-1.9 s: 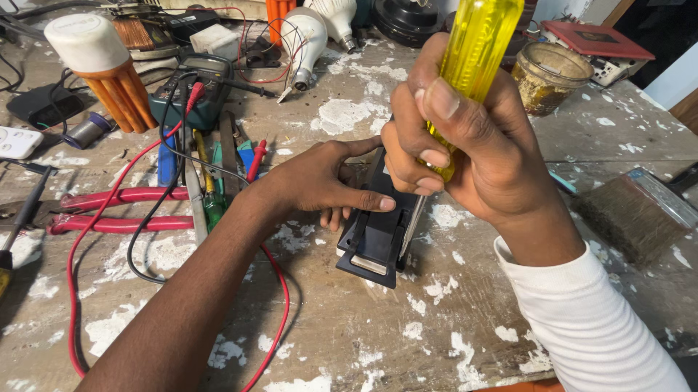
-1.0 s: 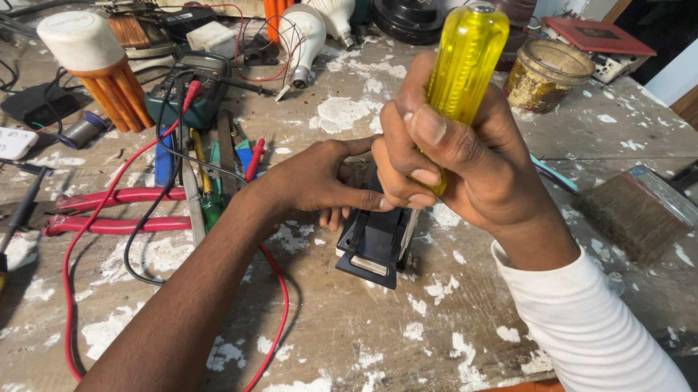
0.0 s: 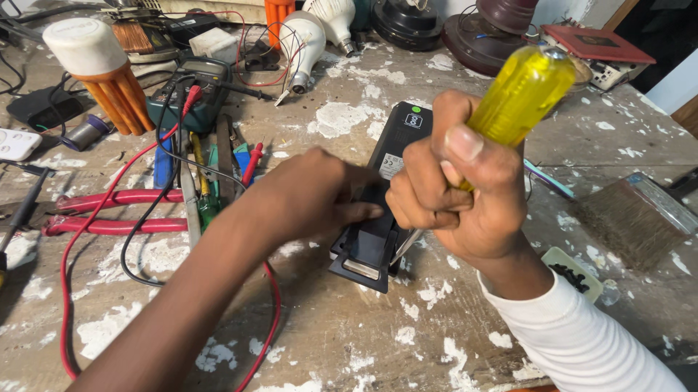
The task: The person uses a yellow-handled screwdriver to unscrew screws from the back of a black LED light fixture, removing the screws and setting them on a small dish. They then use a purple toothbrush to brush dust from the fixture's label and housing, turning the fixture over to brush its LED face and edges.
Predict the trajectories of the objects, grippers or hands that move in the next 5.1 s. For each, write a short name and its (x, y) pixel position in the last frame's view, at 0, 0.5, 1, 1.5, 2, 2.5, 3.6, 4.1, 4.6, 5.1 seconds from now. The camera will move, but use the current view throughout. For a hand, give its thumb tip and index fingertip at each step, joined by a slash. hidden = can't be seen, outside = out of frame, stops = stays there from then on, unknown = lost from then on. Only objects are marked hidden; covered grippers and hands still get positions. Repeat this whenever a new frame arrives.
yellow-handled screwdriver: (480, 150) (469, 146) (467, 151) (450, 170) (452, 200) (456, 180) (430, 160) (438, 154) (423, 114) (422, 126)
black LED light fixture: (383, 192) (378, 193) (375, 194) (369, 195) (383, 176) (388, 189) (381, 189) (383, 182) (384, 148) (376, 156)
left hand: (376, 218)/(383, 182) (336, 294)/(350, 257) (340, 282)/(344, 269) (376, 289)/(368, 240) (389, 269)/(400, 253) (390, 265)/(395, 256) (395, 251)/(392, 236) (391, 291)/(393, 245) (391, 233)/(405, 192) (399, 207)/(409, 194)
right hand: (462, 136)/(461, 171) (442, 138)/(453, 169) (437, 149)/(446, 170) (462, 151)/(430, 178) (456, 242)/(428, 223) (520, 174)/(456, 77) (416, 152)/(426, 73) (427, 131)/(452, 55) (420, 88)/(420, 6) (422, 121)/(435, 20)

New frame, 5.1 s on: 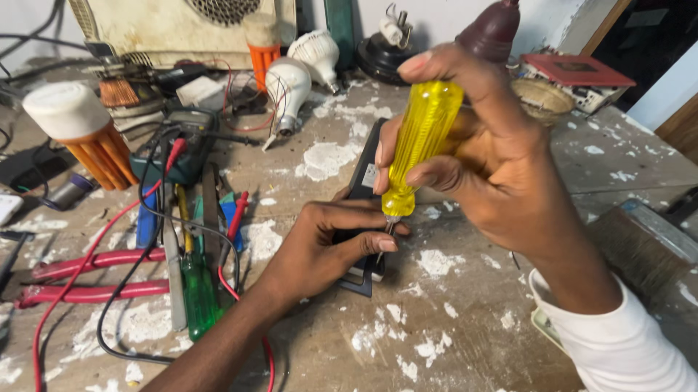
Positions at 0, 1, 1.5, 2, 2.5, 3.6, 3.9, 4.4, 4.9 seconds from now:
yellow-handled screwdriver: (407, 176) (406, 175) (411, 169) (417, 166) (426, 164) (427, 178) (425, 179) (419, 164) (419, 166)
left hand: (392, 248)/(402, 232) (378, 233)/(393, 233) (346, 201)/(346, 193) (348, 201)/(349, 204) (346, 200)/(345, 202) stops
right hand: (406, 171)/(412, 74) (412, 176)/(413, 71) (398, 164)/(438, 63) (430, 162)/(453, 56) (425, 149)/(484, 63) (422, 167)/(458, 80) (453, 172)/(462, 59) (413, 164)/(443, 63) (430, 166)/(436, 57)

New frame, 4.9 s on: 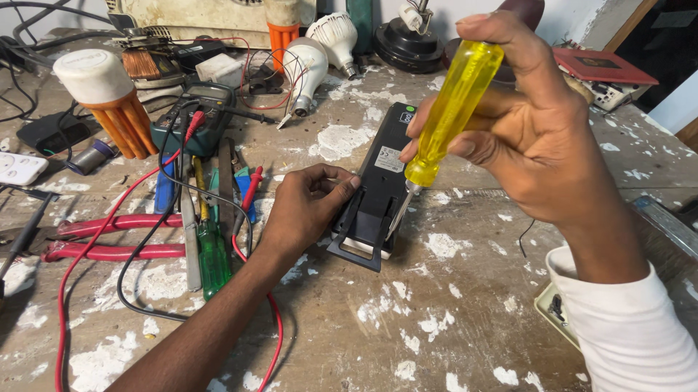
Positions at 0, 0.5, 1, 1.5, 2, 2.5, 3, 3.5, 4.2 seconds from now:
yellow-handled screwdriver: (433, 146) (437, 138) (428, 146) (444, 143) (429, 147) (430, 142) (431, 155) (428, 155) (432, 163)
left hand: (355, 185)/(352, 184) (355, 184)/(351, 183) (357, 184)/(351, 183) (357, 185)/(352, 184) (355, 186)/(350, 183) (393, 213)/(397, 200) (394, 238)/(387, 227) (396, 237)/(391, 229) (397, 242)/(390, 233)
right hand: (444, 147)/(457, 35) (432, 133)/(480, 15) (420, 144)/(481, 27) (428, 163)/(468, 41) (406, 177)/(391, 166) (418, 164)/(394, 133) (420, 201)/(380, 176) (407, 201)/(388, 178) (421, 220)/(405, 187)

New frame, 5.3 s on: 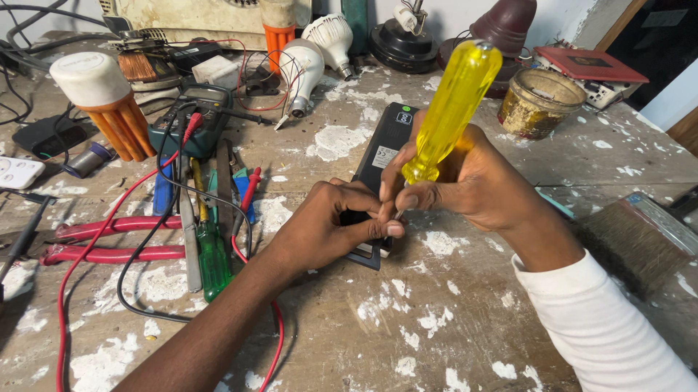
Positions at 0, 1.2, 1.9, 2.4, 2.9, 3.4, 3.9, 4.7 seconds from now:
yellow-handled screwdriver: (431, 150) (439, 165) (455, 143) (438, 141) (428, 148) (431, 147) (427, 146) (425, 145)
left hand: (395, 237)/(386, 228) (379, 290)/(392, 222) (366, 271)/(385, 214) (363, 270)/(382, 217) (362, 271)/(381, 219) (367, 270)/(386, 215) (374, 275)/(388, 214) (397, 228)/(394, 212)
right hand: (404, 202)/(402, 164) (411, 213)/(414, 170) (443, 180)/(433, 148) (421, 184)/(415, 142) (408, 189)/(405, 150) (440, 151)/(402, 93) (427, 152)/(405, 136) (424, 157)/(390, 132)

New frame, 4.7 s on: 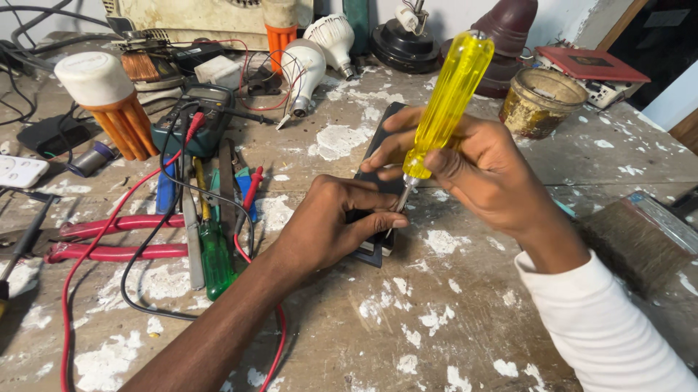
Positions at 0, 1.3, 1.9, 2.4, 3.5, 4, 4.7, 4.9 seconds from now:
yellow-handled screwdriver: (426, 144) (417, 160) (415, 148) (416, 155) (420, 148) (423, 153) (413, 160) (413, 164)
left hand: (398, 227)/(396, 212) (393, 234)/(390, 222) (390, 224)/(387, 216) (392, 227)/(395, 215) (401, 228)/(393, 205) (399, 217)/(410, 211) (400, 222)/(401, 224) (399, 227)/(399, 222)
right hand: (426, 156)/(391, 132) (405, 184)/(393, 152) (426, 159)/(382, 125) (409, 183)/(394, 147) (400, 171)/(398, 138) (429, 168)/(388, 140) (406, 182)/(392, 147) (406, 186)/(391, 149)

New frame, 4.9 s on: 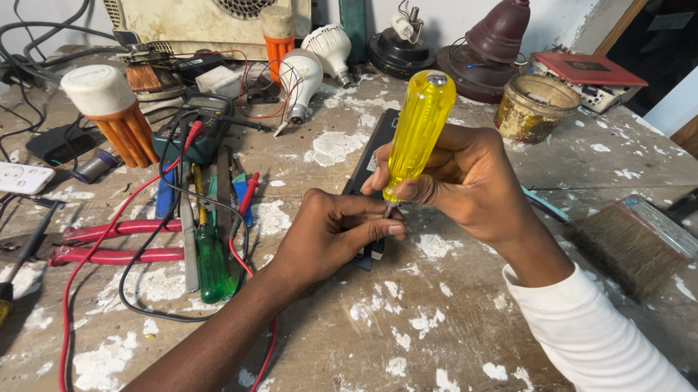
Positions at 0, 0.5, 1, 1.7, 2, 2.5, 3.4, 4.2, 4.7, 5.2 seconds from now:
yellow-handled screwdriver: (405, 169) (522, 105) (602, 155) (511, 213) (509, 214) (507, 216) (565, 182) (516, 128) (476, 131) (473, 137)
black LED light fixture: (370, 184) (378, 181) (377, 182) (377, 182) (377, 182) (377, 182) (377, 183) (408, 195) stops
left hand: (394, 231)/(394, 226) (391, 236)/(392, 225) (390, 284)/(387, 263) (297, 163)/(307, 170) (299, 169)/(308, 179) (297, 173)/(308, 183) (318, 186)/(311, 181) (376, 235)/(378, 223) (378, 239)/(392, 225) (387, 257)/(397, 232)
right hand: (396, 191)/(384, 154) (542, 67)/(510, 70) (582, 122)/(574, 118) (481, 197)/(496, 195) (477, 199)/(492, 199) (477, 202)/(490, 199) (534, 146)/(541, 145) (502, 61)/(501, 75) (466, 74)/(479, 84) (455, 88)/(468, 95)

